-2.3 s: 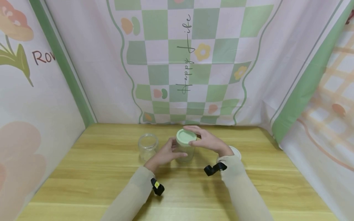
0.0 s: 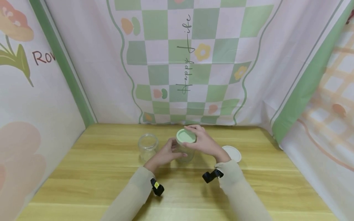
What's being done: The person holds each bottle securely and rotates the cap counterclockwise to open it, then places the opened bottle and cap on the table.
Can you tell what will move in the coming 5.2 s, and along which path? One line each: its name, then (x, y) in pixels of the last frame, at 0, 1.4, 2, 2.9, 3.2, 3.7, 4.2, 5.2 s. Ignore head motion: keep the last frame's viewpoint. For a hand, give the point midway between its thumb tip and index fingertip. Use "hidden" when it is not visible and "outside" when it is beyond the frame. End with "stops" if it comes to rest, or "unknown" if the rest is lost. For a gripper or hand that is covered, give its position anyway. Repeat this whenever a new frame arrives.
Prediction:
light green jar lid: (186, 136) (186, 136) (186, 136) (188, 134) (189, 135) (190, 139) (193, 144) (188, 173)
right hand: (191, 135) (190, 135) (190, 136) (191, 133) (192, 133) (194, 137) (197, 144) (197, 171)

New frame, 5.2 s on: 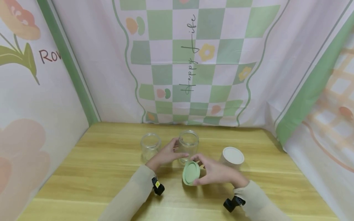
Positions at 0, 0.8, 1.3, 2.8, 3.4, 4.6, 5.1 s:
right hand: (199, 171) (197, 180) (197, 181) (213, 154) (231, 151) (236, 152) (236, 153)

